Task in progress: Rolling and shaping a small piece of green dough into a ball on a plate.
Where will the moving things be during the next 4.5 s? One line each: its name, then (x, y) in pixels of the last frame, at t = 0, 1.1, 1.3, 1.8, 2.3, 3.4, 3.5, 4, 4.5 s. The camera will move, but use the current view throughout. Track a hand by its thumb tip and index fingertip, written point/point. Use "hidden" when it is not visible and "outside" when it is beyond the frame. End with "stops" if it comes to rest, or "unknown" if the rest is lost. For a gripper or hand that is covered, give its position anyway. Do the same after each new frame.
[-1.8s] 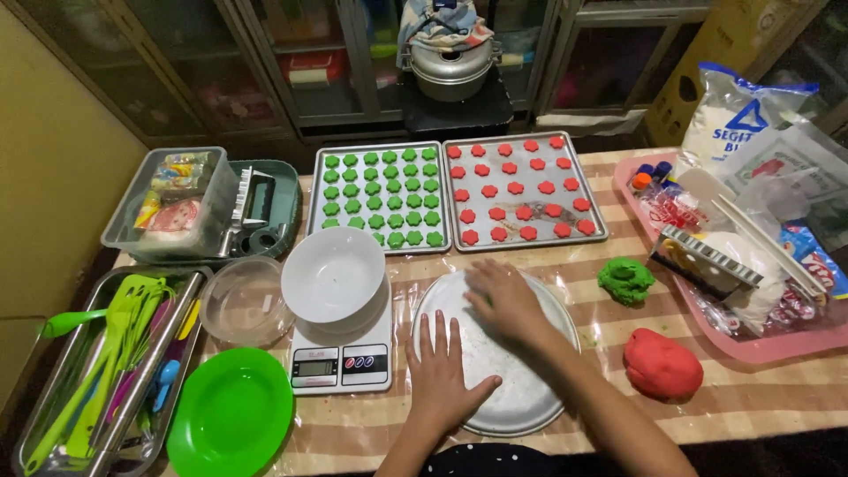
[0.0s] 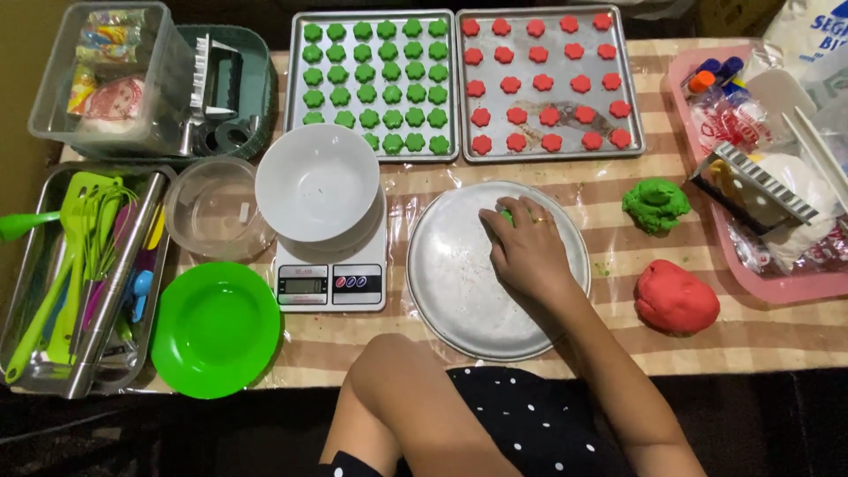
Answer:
left hand: (481, 26)/(543, 88) (519, 463)/(573, 444) (518, 436)/(562, 430) (487, 286)/(451, 235) stops
right hand: (499, 239)/(484, 217) (500, 237)/(485, 214) (499, 237)/(485, 213) (492, 214)/(492, 203) (470, 227)/(469, 195) (440, 204)/(440, 161) (466, 232)/(454, 187) (447, 224)/(446, 176) (429, 215)/(434, 168)

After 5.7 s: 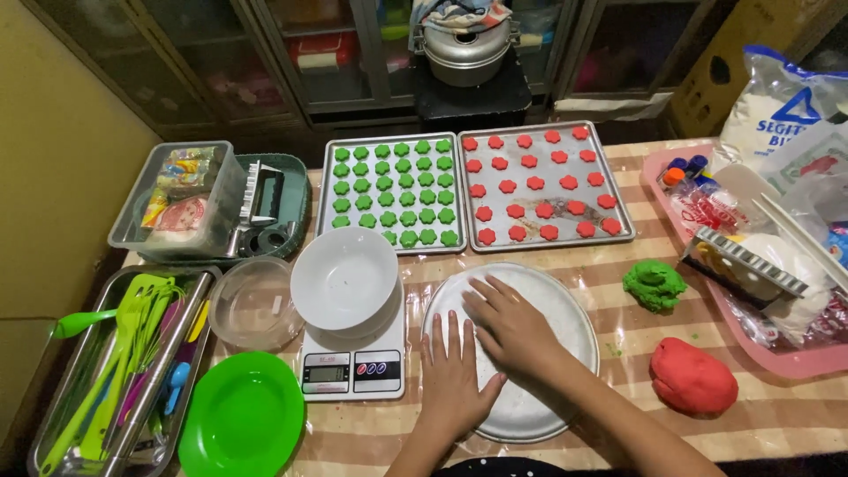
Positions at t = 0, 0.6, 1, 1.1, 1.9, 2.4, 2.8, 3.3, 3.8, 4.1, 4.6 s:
small green dough ball: hidden hidden (545, 314) (515, 330) (521, 336) (514, 321) (510, 311) (506, 302) (514, 307) (515, 313) (497, 293)
left hand: (504, 373)/(467, 320) (503, 372)/(466, 318) (487, 328)/(492, 297) (488, 288)/(520, 262) (493, 305)/(510, 286) (502, 372)/(476, 328) (501, 372)/(476, 326) (497, 368)/(475, 326) (530, 327)/(509, 287) (542, 323)/(536, 299) (512, 281)/(511, 275)
right hand: (476, 326)/(465, 289) (485, 322)/(478, 300) (535, 290)/(521, 293) (516, 297)/(498, 297) (507, 329)/(499, 313) (491, 303)/(490, 295) (476, 281)/(480, 246) (513, 248)/(498, 237) (539, 256)/(516, 253) (538, 257)/(515, 254) (511, 253)/(482, 229)

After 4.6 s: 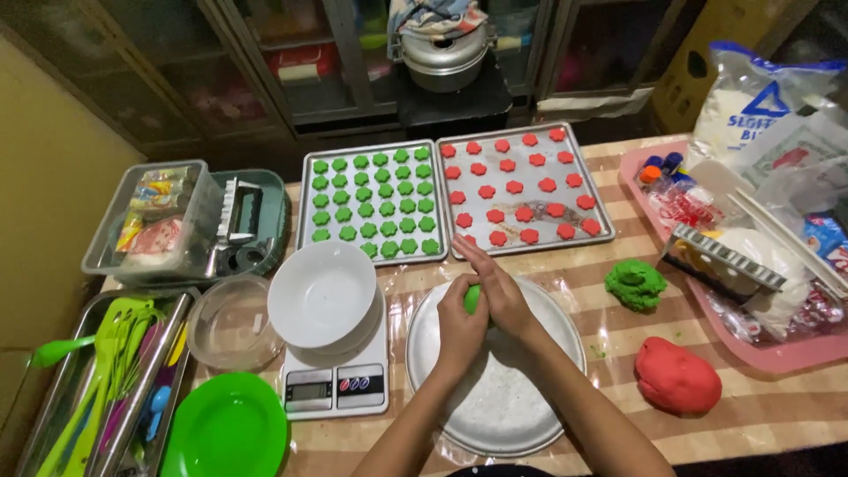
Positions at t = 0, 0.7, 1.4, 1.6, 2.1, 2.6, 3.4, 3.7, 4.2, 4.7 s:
small green dough ball: (474, 299) (468, 300) (450, 318) (489, 309) (473, 301) (454, 291) (438, 292) (482, 272) (467, 347) (443, 329)
left hand: (489, 287)/(488, 280) (439, 283)/(449, 258) (420, 279)/(440, 258) (461, 279)/(485, 255) (412, 242)/(487, 208) (381, 242)/(465, 206) (378, 227)/(453, 204) (433, 248)/(496, 224) (430, 274)/(510, 247) (398, 269)/(465, 230)
right hand: (484, 259)/(456, 237) (475, 269)/(452, 262) (469, 285)/(451, 253) (494, 265)/(476, 224) (428, 339)/(425, 242) (447, 352)/(430, 299) (404, 351)/(383, 305) (450, 301)/(442, 225) (449, 351)/(440, 299) (444, 355)/(446, 291)

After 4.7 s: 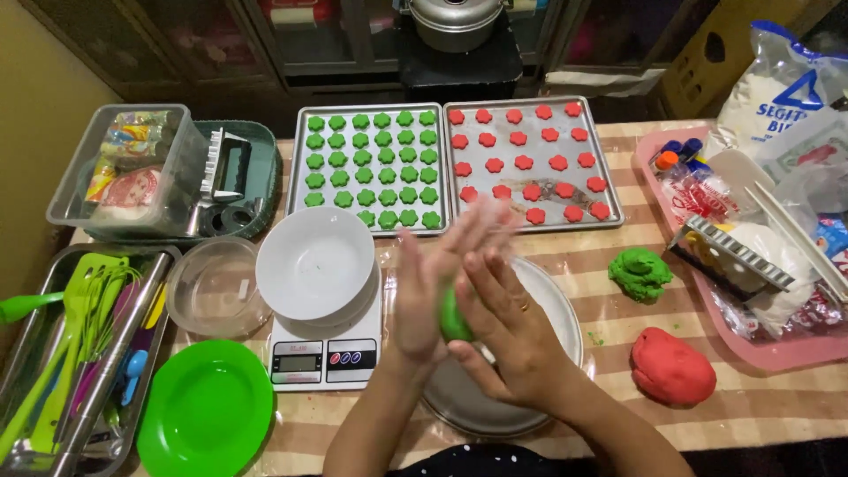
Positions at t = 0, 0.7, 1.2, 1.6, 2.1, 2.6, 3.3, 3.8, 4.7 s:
small green dough ball: (457, 314) (532, 302) (480, 300) (482, 299) (485, 298) hidden hidden hidden (482, 290)
left hand: (414, 245)/(486, 207) (497, 255)/(559, 245) (461, 233)/(533, 236) (457, 248)/(517, 270) (411, 231)/(462, 195) (483, 363)/(443, 312) (482, 363)/(443, 311) (484, 364)/(444, 310) (474, 346)/(442, 302)
right hand: (457, 341)/(469, 274) (535, 289)/(528, 208) (448, 356)/(432, 317) (468, 327)/(478, 265) (460, 299)/(463, 272) (458, 263)/(461, 251) (423, 288)/(426, 247) (459, 288)/(447, 259) (835, 283)/(836, 257)

